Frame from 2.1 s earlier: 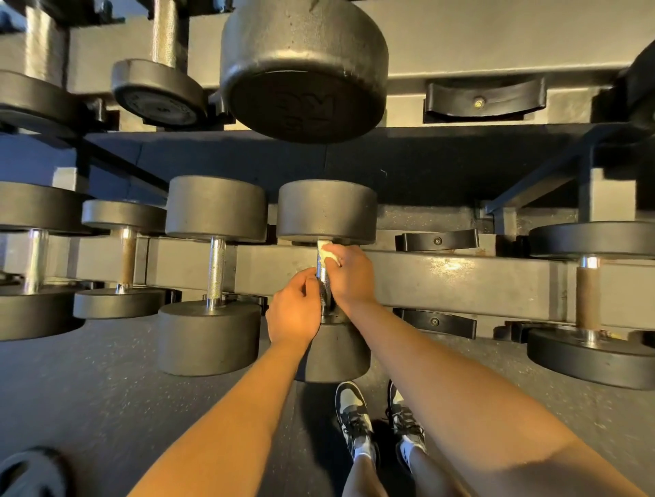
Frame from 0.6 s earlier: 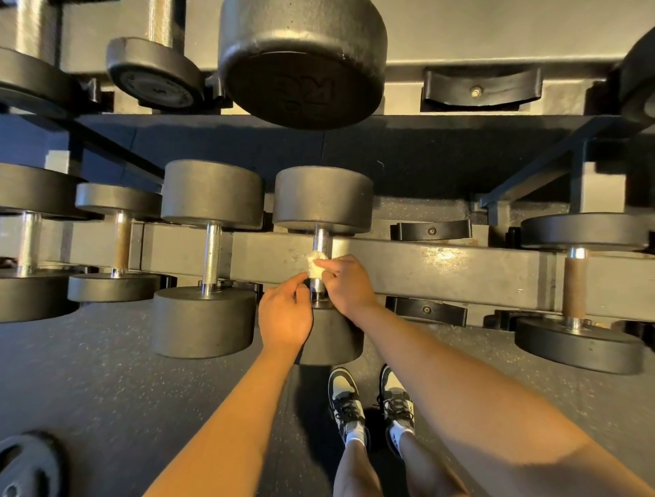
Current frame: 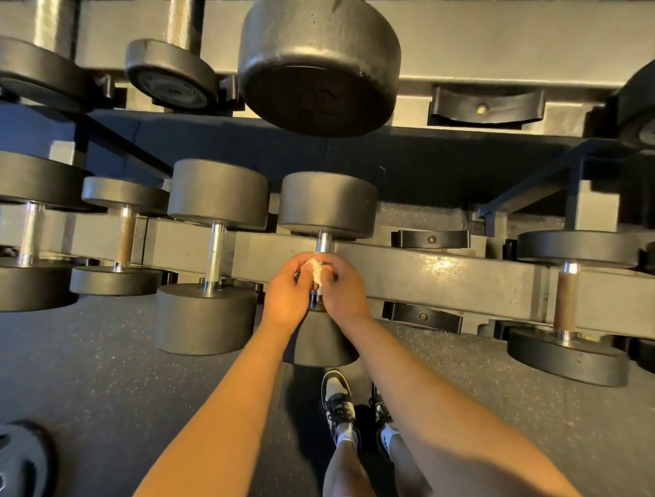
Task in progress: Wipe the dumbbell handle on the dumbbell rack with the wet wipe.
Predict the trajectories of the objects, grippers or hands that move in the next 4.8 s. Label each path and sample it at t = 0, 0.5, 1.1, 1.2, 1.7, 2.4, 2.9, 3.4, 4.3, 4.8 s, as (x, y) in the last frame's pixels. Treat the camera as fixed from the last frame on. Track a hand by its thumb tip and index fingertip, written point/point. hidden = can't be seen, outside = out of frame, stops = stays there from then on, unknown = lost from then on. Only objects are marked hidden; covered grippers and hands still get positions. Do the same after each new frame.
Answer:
small crumpled white wet wipe: (316, 273) (312, 244) (321, 250) (318, 255) (314, 263) (318, 288) (319, 273) (317, 276) (326, 273) (325, 270)
left hand: (307, 268)/(314, 257) (315, 245)/(316, 238) (319, 251)/(322, 241) (314, 257)/(319, 248) (312, 264)/(314, 258) (311, 288)/(312, 283) (314, 284)/(319, 265) (299, 271)/(306, 262) (304, 273)/(312, 262) (303, 271)/(310, 258)
right hand: (325, 268)/(314, 257) (332, 267)/(322, 260) (333, 267)/(326, 261) (333, 266)/(324, 264) (331, 271)/(322, 264) (328, 287)/(325, 276) (330, 271)/(324, 262) (327, 281)/(318, 266) (332, 274)/(325, 265) (328, 279)/(323, 264)

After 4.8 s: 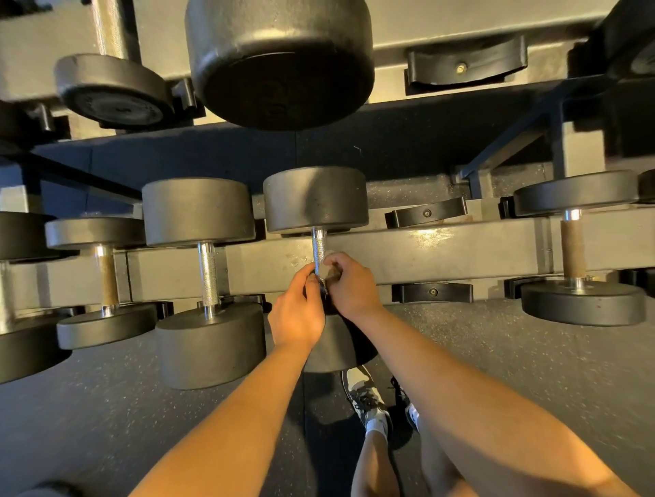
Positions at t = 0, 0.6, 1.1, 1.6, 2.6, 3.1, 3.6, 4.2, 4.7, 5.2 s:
small crumpled white wet wipe: (327, 268) (323, 287) (304, 244) (313, 255) (315, 287) (442, 264) outside outside outside outside
left hand: (305, 276)/(309, 260) (305, 280)/(315, 267) (301, 241)/(311, 241) (313, 253)/(315, 253) (311, 289)/(321, 287) (437, 257)/(447, 254) outside outside outside outside
right hand: (333, 277)/(324, 263) (334, 289)/(324, 283) (326, 269)/(322, 260) (329, 269)/(324, 257) (338, 275)/(333, 263) (453, 264)/(444, 258) outside outside outside outside

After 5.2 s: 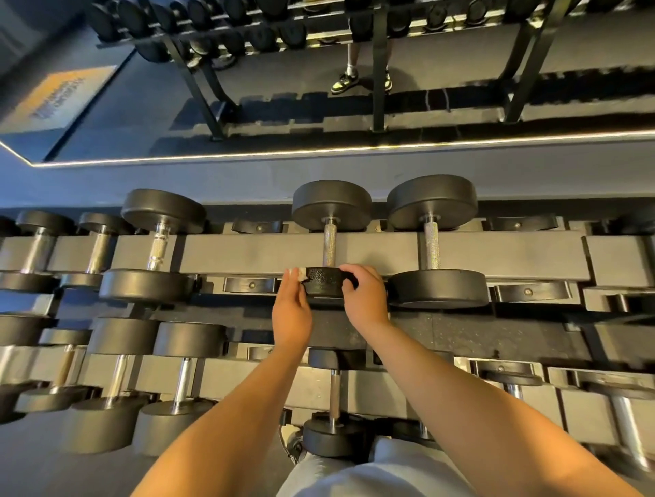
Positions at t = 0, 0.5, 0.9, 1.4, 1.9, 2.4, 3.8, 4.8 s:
small crumpled white wet wipe: (301, 274) (318, 278) (289, 275) (310, 267) (328, 273) (357, 275) (332, 240) (332, 225)
left hand: (300, 288)/(294, 269) (319, 296)/(311, 270) (294, 280)/(293, 272) (309, 277)/(300, 259) (317, 277)/(313, 254) (326, 285)/(330, 264) (324, 236)/(325, 233) (322, 234)/(323, 232)
right hand: (348, 278)/(341, 266) (351, 280)/(339, 271) (322, 278)/(311, 267) (326, 274)/(317, 263) (323, 271)/(319, 261) (357, 281)/(351, 269) (337, 240)/(328, 233) (334, 231)/(331, 220)

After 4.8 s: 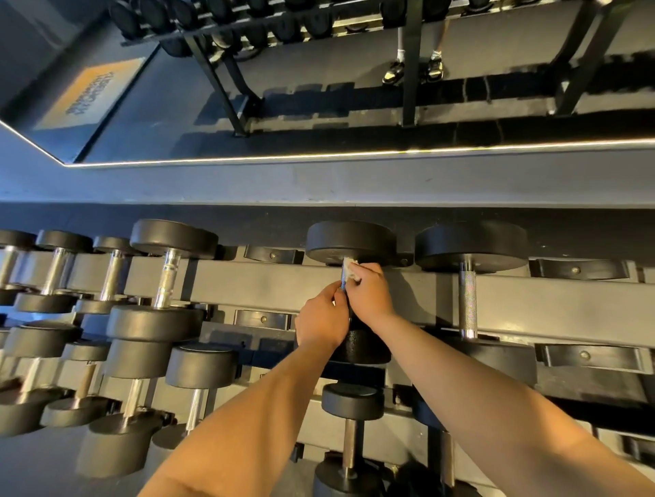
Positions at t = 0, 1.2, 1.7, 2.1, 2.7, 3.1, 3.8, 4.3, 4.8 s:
small crumpled white wet wipe: (350, 270) (348, 293) (336, 301) (333, 270) (344, 264) (345, 275) (348, 264) (347, 264) (344, 295)
left hand: (338, 285)/(339, 278) (337, 285)/(338, 279) (339, 300)/(342, 289) (328, 275)/(334, 268) (340, 270)/(345, 265) (341, 276)/(346, 271) (343, 271)/(350, 265) (340, 267)/(348, 262) (339, 297)/(345, 295)
right hand: (352, 278)/(349, 262) (353, 304)/(343, 285) (349, 301)/(340, 290) (356, 288)/(357, 274) (359, 290)/(359, 277) (357, 291)/(356, 277) (360, 291)/(359, 278) (359, 292)/(359, 279) (358, 293)/(353, 280)

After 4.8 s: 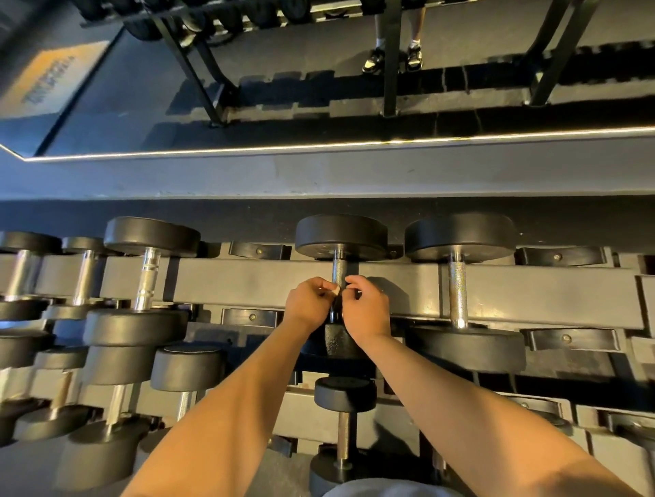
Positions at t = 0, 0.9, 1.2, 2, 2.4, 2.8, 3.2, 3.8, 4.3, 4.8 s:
small crumpled white wet wipe: (336, 290) (338, 264) (337, 290) (345, 267) (339, 274) (336, 279) (335, 285) (335, 293) (337, 282) (333, 268)
left hand: (331, 292)/(337, 290) (318, 287)/(324, 287) stops
right hand: (350, 287)/(345, 275) (344, 262)/(338, 252) (341, 289)/(334, 280) (353, 267)/(343, 259) (346, 273)/(341, 260) (349, 285)/(339, 265) (339, 298)/(333, 276) (342, 292)/(338, 284) (342, 280)/(339, 278) (342, 269)/(338, 266)

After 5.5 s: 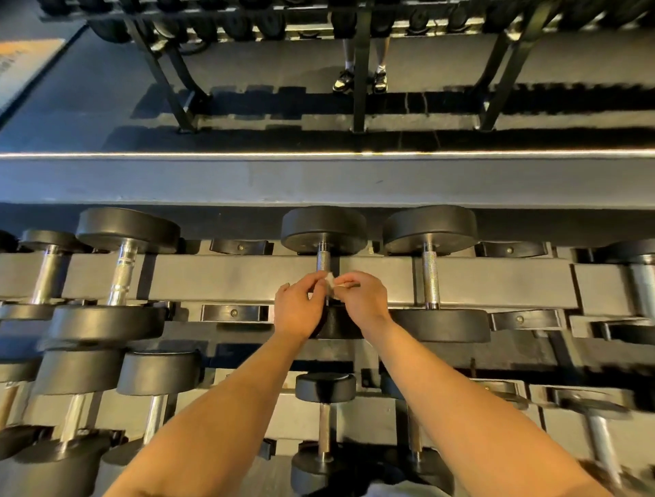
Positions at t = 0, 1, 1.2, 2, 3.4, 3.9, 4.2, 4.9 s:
small crumpled white wet wipe: (329, 283) (352, 444) (349, 443) (324, 417) (323, 412) (326, 453) (334, 440) (328, 425)
left hand: (322, 279)/(327, 272) (342, 436)/(348, 438) (339, 442)/(345, 438) (320, 420)/(325, 419) (319, 413)/(323, 410) (321, 454)/(324, 451) (326, 446)/(331, 439) (313, 439)/(319, 428)
right hand: (337, 286)/(332, 282) (354, 446)/(350, 438) (352, 451)/(347, 443) (331, 435)/(326, 428) (338, 435)/(333, 427) (334, 450)/(330, 446) (332, 443)/(330, 438) (331, 426)/(328, 418)

